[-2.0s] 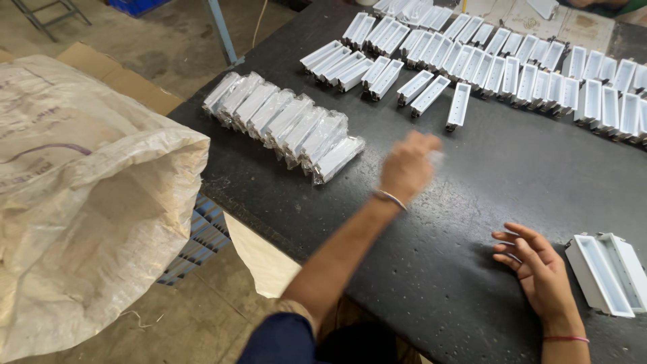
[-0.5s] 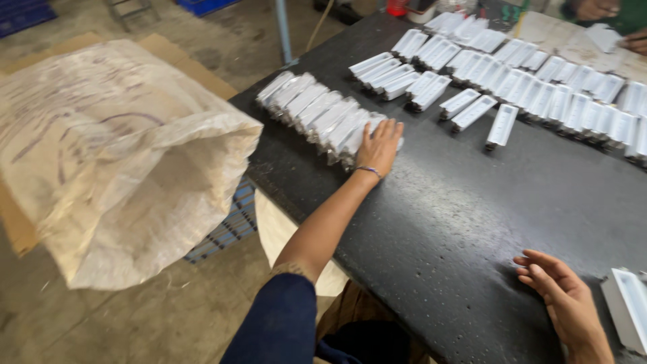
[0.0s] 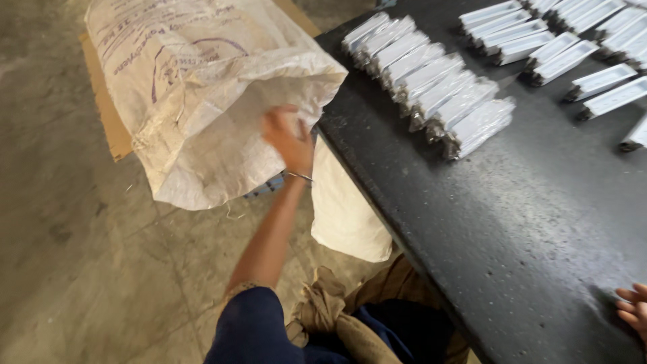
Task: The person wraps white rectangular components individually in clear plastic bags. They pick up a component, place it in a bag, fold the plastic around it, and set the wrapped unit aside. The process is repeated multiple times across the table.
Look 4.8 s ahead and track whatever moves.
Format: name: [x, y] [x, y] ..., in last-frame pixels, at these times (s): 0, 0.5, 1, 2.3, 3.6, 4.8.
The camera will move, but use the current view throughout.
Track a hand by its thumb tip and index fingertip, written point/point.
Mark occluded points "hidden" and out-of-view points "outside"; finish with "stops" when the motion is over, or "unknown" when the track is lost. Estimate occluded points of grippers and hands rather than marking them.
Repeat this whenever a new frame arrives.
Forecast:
clear plastic bag: hidden hidden [614, 233] outside outside [596, 234]
left hand: [304, 117]/[298, 108] [236, 120]/[233, 106] [567, 210]/[607, 181] outside outside [579, 186]/[563, 182]

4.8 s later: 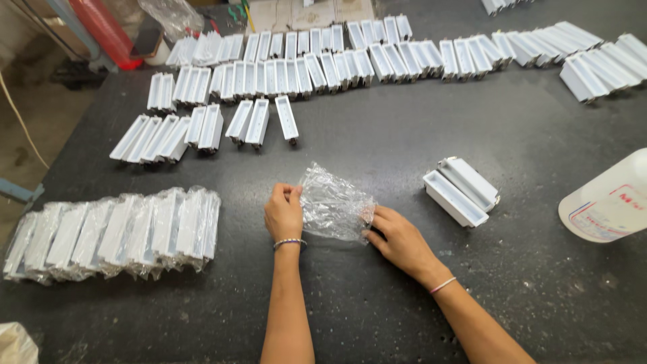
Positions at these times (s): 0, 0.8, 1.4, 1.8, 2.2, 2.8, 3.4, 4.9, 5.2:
clear plastic bag: [334, 205] [334, 202] [337, 201] [334, 200] [327, 186] [312, 185] [321, 203] [347, 206] [357, 210]
white rectangular component: [454, 199] [454, 199] [454, 199] [454, 199] [454, 199] [434, 200] [400, 219] [346, 205] [348, 208]
left hand: [299, 187]/[292, 192] [294, 188]/[290, 195] [297, 188]/[291, 193] [302, 184]/[285, 178] [359, 209]/[353, 187] [340, 190]/[336, 184] [370, 200]/[367, 197] [393, 209]/[391, 202] [310, 180]/[307, 174]
right hand: [365, 233]/[362, 214] [359, 238]/[372, 181] [363, 232]/[377, 185] [356, 235]/[367, 182] [367, 222]/[364, 184] [434, 203]/[439, 193] [407, 214]/[398, 218] [388, 229]/[386, 226] [403, 210]/[394, 214]

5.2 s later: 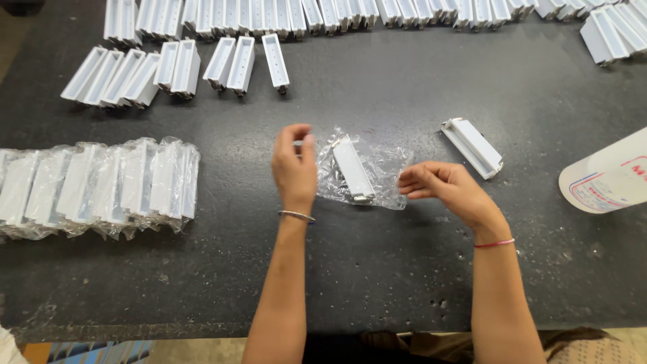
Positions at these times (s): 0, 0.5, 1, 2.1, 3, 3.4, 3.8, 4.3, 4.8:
clear plastic bag: [362, 172] [358, 172] [349, 186] [372, 180] [374, 223] [380, 175] [379, 181] [380, 177] [375, 183]
white rectangular component: [353, 169] [350, 169] [346, 181] [375, 190] [388, 229] [388, 183] [380, 194] [380, 192] [372, 194]
left hand: [313, 137]/[309, 129] [339, 162]/[317, 144] [342, 179]/[330, 152] [352, 152]/[342, 148] [308, 155]/[310, 149] [375, 173]/[366, 160] [371, 166]/[364, 160] [378, 173]/[379, 161] [385, 179]/[382, 145]
right hand: [413, 173]/[400, 177] [365, 192]/[367, 178] [378, 193]/[367, 179] [381, 188]/[378, 159] [395, 208]/[374, 189] [399, 172]/[391, 151] [392, 180]/[383, 157] [394, 180]/[386, 156] [387, 188]/[379, 163]

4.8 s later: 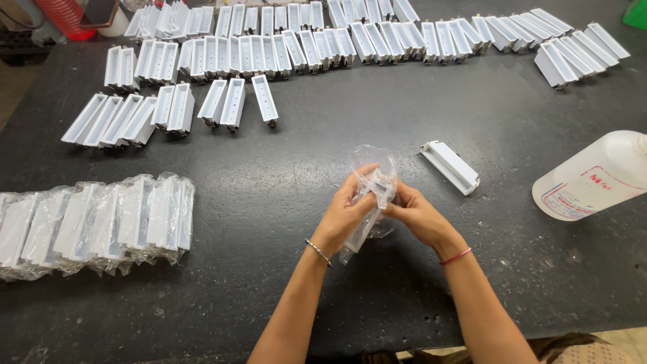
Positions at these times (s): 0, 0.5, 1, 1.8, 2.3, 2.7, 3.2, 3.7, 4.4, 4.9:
clear plastic bag: [368, 202] [373, 186] [368, 204] [367, 202] [368, 201] [350, 199] [366, 201] [362, 201] [370, 192] [379, 190]
white rectangular component: [366, 212] [362, 192] [359, 208] [359, 209] [361, 209] [344, 206] [357, 208] [356, 208] [367, 195] [375, 193]
left hand: [377, 197]/[371, 166] [371, 197]/[372, 173] [369, 200]/[374, 178] [370, 192]/[368, 174] [379, 191]/[373, 177] [363, 187]/[360, 177] [374, 195]/[369, 179] [368, 189]/[359, 183] [372, 195]/[359, 182] [384, 197]/[371, 180]
right hand: [379, 206]/[370, 183] [407, 176]/[415, 152] [419, 172]/[413, 168] [379, 194]/[388, 168] [399, 181]/[400, 166] [423, 165]/[422, 166] [398, 180]/[396, 178] [391, 183]/[377, 178] [383, 194]/[375, 175] [391, 187]/[382, 180]

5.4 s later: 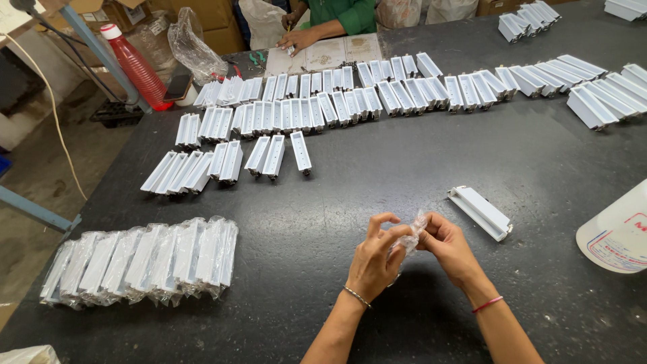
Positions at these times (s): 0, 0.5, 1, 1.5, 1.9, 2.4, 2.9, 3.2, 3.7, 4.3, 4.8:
clear plastic bag: [407, 238] [403, 242] [405, 247] [400, 251] [403, 246] [401, 249] [391, 244] [393, 243] [400, 246] [413, 225] [421, 222]
white rectangular component: [402, 243] [400, 246] [401, 251] [397, 254] [399, 249] [398, 252] [389, 247] [391, 246] [398, 249] [412, 226] [419, 223]
left hand: [401, 246]/[408, 230] [399, 242]/[405, 228] [403, 248]/[410, 236] [406, 251]/[406, 237] [402, 249]/[403, 235] [399, 245]/[411, 231] [394, 243]/[392, 226] [399, 243]/[391, 225] [398, 243]/[404, 229] [409, 241]/[395, 215] [411, 252]/[399, 215]
right hand: [416, 229]/[411, 228] [416, 227]/[408, 228] [424, 223]/[414, 232] [415, 245]/[408, 233] [414, 232]/[409, 229] [415, 230]/[407, 232] [409, 244]/[400, 233] [411, 237]/[403, 234] [417, 231]/[403, 233] [423, 232]/[417, 223] [420, 230]/[425, 225]

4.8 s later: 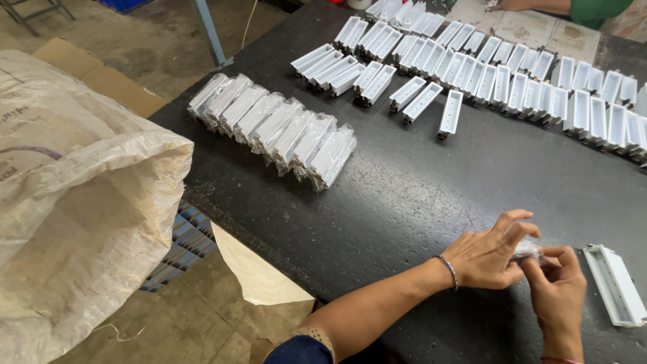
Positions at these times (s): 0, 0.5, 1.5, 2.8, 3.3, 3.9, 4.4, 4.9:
clear plastic bag: [527, 250] [415, 201] [363, 173] [354, 166] stops
white rectangular component: [525, 250] [415, 201] [363, 173] [352, 165] stops
clear plastic bag: hidden hidden hidden hidden hidden hidden [468, 193] [499, 229]
left hand: [513, 268]/[529, 231] [410, 209]/[417, 187] [361, 180]/[364, 161] unknown
right hand: [527, 257]/[535, 255] [522, 264]/[522, 254] [509, 265]/[506, 255] unknown

